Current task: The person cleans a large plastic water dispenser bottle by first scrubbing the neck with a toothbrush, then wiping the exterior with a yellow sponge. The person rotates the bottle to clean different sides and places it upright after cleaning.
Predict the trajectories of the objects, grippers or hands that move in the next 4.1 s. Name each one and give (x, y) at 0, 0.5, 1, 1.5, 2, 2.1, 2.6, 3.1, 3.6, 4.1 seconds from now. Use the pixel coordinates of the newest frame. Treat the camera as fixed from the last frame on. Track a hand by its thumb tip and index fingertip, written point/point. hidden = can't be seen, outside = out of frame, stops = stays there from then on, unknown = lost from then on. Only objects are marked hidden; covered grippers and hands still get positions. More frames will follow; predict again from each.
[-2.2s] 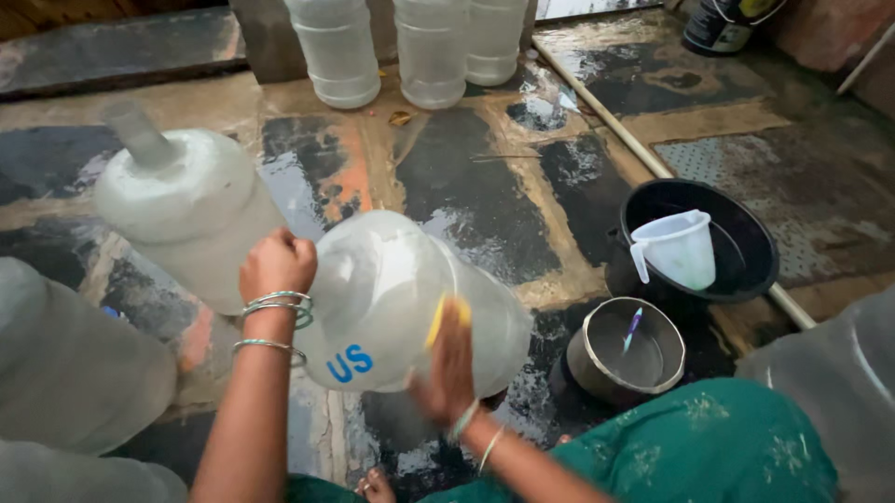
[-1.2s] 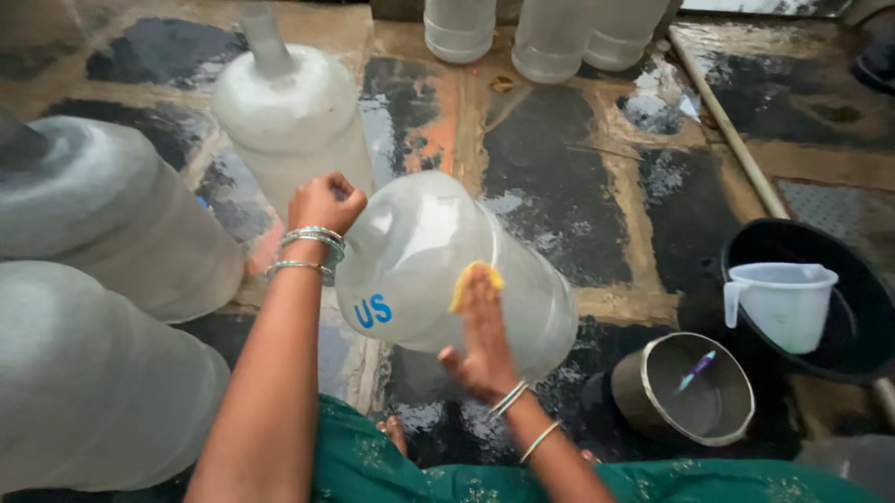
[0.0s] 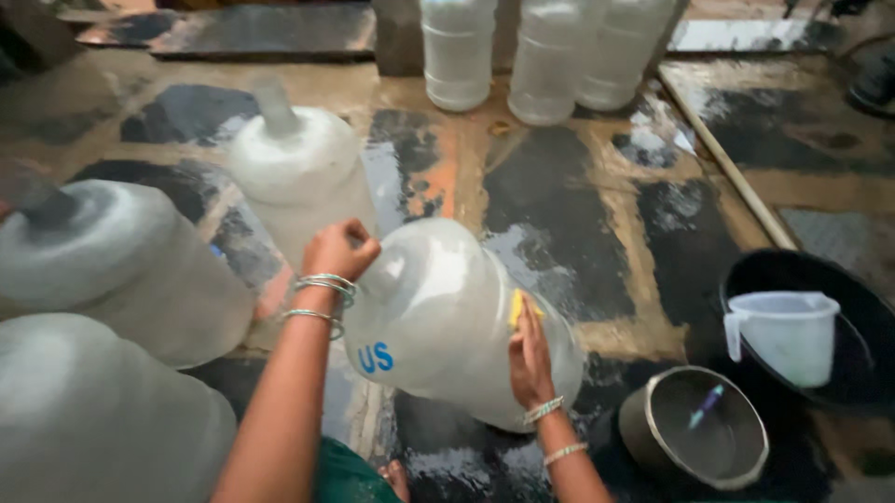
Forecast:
yellow sponge: (523, 307) (529, 309) (586, 385) (492, 303) (531, 324) (490, 317) (593, 366) (555, 322) (491, 304) (490, 303)
left hand: (372, 245)/(364, 242) (372, 247)/(364, 244) (361, 246)/(352, 245) (342, 254)/(330, 255) (336, 259)/(321, 262) (338, 258)/(321, 263) (342, 258)/(320, 263) (368, 265)/(345, 245) (383, 265)/(357, 254) (377, 250)/(359, 248)
right hand: (520, 341)/(526, 303) (533, 337)/(529, 305) (621, 367)/(568, 366) (497, 333)/(497, 306) (508, 334)/(530, 315) (478, 352)/(491, 314) (567, 339)/(575, 334) (551, 320)/(558, 310) (468, 344)/(489, 296) (474, 345)/(488, 296)

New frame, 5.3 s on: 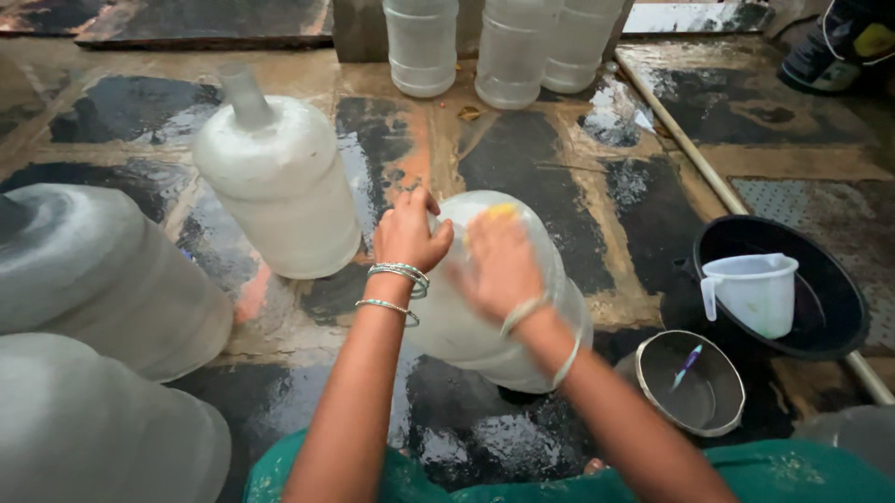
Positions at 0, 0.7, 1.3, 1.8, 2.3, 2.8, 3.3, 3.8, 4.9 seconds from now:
large clear water bottle with blue US lettering: (492, 296) (485, 287) (482, 290) (469, 293) (463, 297) (457, 294) (463, 288) (464, 290) (464, 299)
yellow sponge: (501, 214) (517, 322) (554, 273) (579, 297) (563, 288) (570, 295) (552, 288) (518, 271) (477, 274)
left hand: (447, 225)/(431, 209) (427, 227)/(407, 215) (419, 241)/(392, 229) (390, 247)/(374, 246) (386, 249)/(371, 247) (381, 245)/(360, 246) (367, 246)/(346, 246) (362, 247)/(344, 249) (348, 252)/(324, 258)
right hand: (447, 266)/(475, 218) (460, 377)/(516, 317) (561, 282)/(549, 263) (575, 298)/(581, 284) (563, 291)/(571, 280) (578, 291)/(577, 288) (528, 311)/(552, 283) (517, 301)/(515, 272) (446, 324)/(472, 277)

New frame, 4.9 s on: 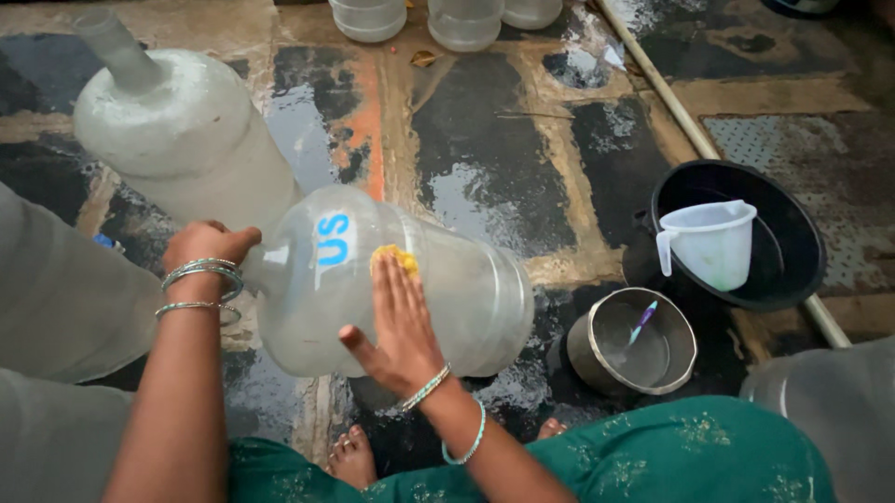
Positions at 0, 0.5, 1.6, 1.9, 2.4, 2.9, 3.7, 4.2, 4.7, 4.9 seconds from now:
large clear water bottle with blue US lettering: (389, 286) (388, 285) (396, 286) (388, 279) (385, 287) (379, 293) (385, 282) (405, 262) (438, 255) (437, 244)
yellow sponge: (394, 261) (492, 267) (433, 235) (433, 231) (409, 201) (402, 200) (460, 239) (495, 198) (405, 197) (407, 188)
left hand: (254, 238)/(230, 245) (251, 238)/(222, 249) (289, 244)/(267, 235) (276, 224)/(257, 228) (282, 224)/(268, 222) (305, 223)/(286, 206) (295, 222)/(276, 212) (331, 194)/(316, 168) (377, 190)/(379, 180) (378, 185)/(377, 176)
right hand: (356, 321)/(390, 263) (454, 280)/(488, 254) (421, 261)/(429, 229) (434, 240)/(437, 238) (414, 195)/(404, 195) (411, 210)/(403, 193) (453, 252)/(456, 231) (499, 207)/(502, 191) (612, 217)/(600, 203) (641, 323)/(626, 317)

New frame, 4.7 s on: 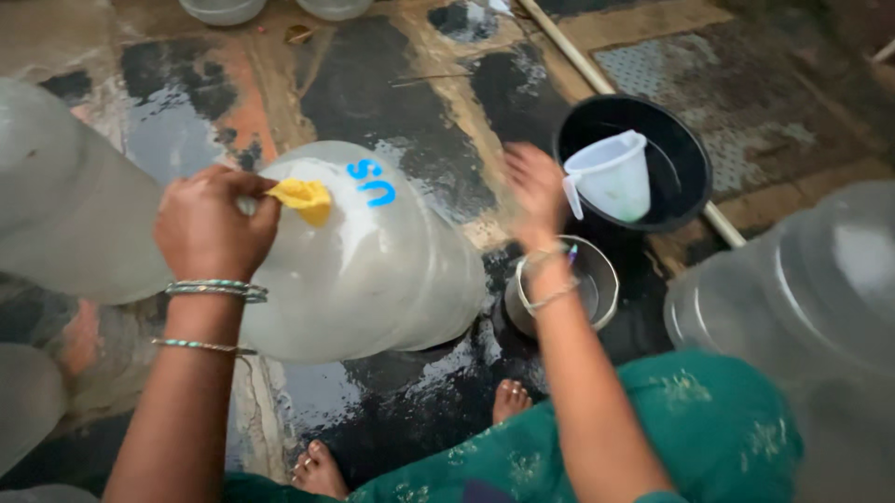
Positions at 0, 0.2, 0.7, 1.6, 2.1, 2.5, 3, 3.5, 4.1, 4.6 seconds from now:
large clear water bottle with blue US lettering: (357, 254) (352, 243) (361, 243) (350, 245) (341, 247) (345, 243) (342, 254) (310, 283) (307, 291) (308, 297)
yellow sponge: (303, 200) (303, 189) (315, 183) (297, 184) (291, 182) (289, 180) (287, 192) (267, 210) (339, 223) (371, 243)
left hand: (269, 199)/(268, 187) (269, 193)/(264, 183) (284, 186)/(277, 176) (262, 184)/(259, 176) (254, 183)/(251, 176) (253, 181)/(248, 173) (249, 190)/(247, 180) (253, 228)/(218, 187) (220, 229)/(207, 217) (192, 253)/(181, 247)
right hand: (526, 174)/(512, 163) (574, 267)/(560, 265) (535, 185)/(535, 193) (553, 275)/(551, 274) (471, 221)/(456, 236) (562, 287)/(553, 281) (426, 197)/(414, 194) (285, 227)/(274, 204) (329, 259)/(338, 242) (358, 295)/(371, 247)

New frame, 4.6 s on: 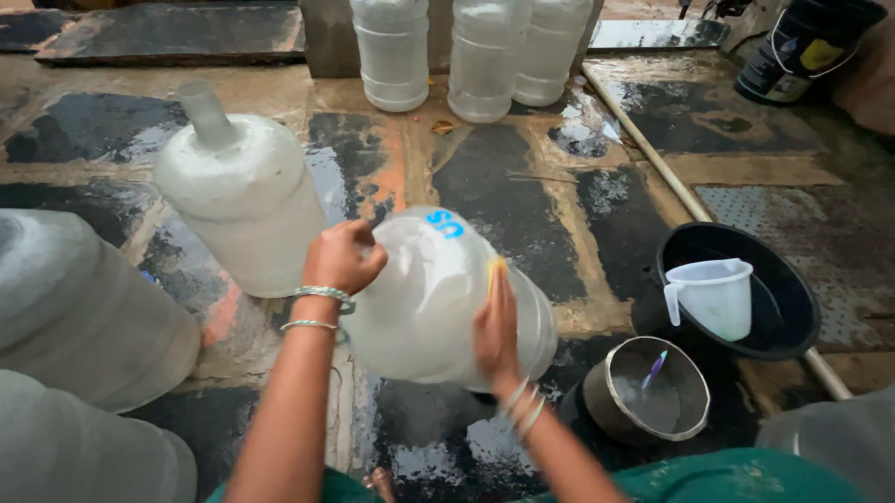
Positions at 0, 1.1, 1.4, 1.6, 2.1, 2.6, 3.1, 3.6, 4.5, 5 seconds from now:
large clear water bottle with blue US lettering: (442, 300) (396, 346) (388, 366) (381, 366) (387, 352) (385, 341) (381, 329) (384, 330) (384, 339) (387, 332)
yellow sponge: (496, 272) hidden hidden hidden (504, 325) (487, 288) (482, 280) hidden hidden (487, 278)
left hand: (379, 246)/(370, 241) (258, 335)/(221, 340) (351, 284)/(317, 276) (457, 315)/(426, 286) (458, 305)/(427, 282) (454, 285)/(426, 264) (453, 270)/(427, 254) stops
right hand: (480, 308)/(492, 277) (525, 309)/(507, 316) (509, 329)/(502, 335) (502, 340)/(498, 344) (497, 343)/(503, 321) (490, 289)/(487, 289) (486, 289)/(482, 282) (486, 319)/(487, 318) (479, 320)/(484, 318) (491, 282)/(492, 279)

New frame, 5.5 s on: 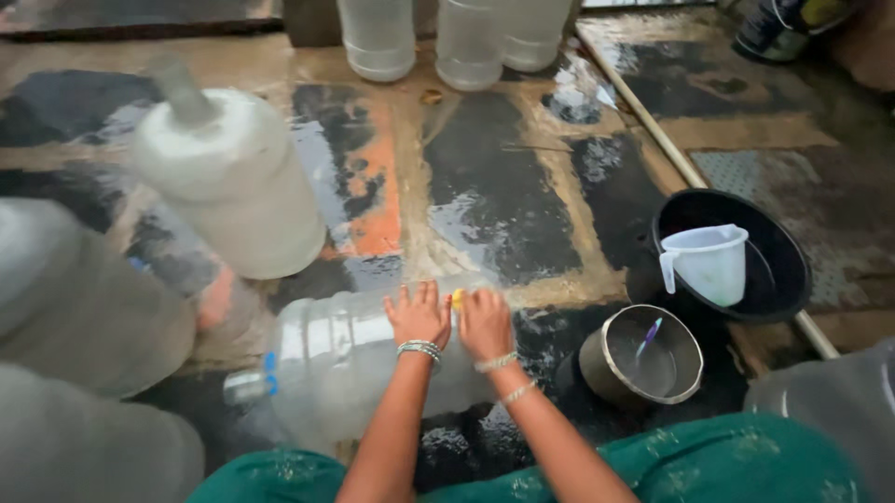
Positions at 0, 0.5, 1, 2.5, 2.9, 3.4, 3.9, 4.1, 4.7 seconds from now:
large clear water bottle with blue US lettering: (380, 356) (399, 368) (421, 356) (420, 343) (423, 340) (417, 331) (426, 337) (430, 331) (427, 324)
yellow sponge: (457, 299) (482, 304) (368, 328) (386, 327) (391, 319) (545, 321) (533, 279) (399, 291) (407, 307)
left hand: (446, 299)/(428, 282) (325, 336)/(276, 348) (342, 328)/(303, 320) (325, 320)/(308, 311) (326, 311)/(309, 304) (317, 343)/(299, 349) (351, 315)/(310, 306) (351, 309)/(312, 301) (350, 304)/(315, 296)
right hand: (471, 308)/(471, 294) (494, 309)/(490, 294) (371, 348)/(380, 317) (397, 359)/(390, 317) (383, 361)/(404, 315) (511, 312)/(538, 313) (494, 285)/(531, 280) (383, 323)/(406, 289) (405, 346)/(415, 304)

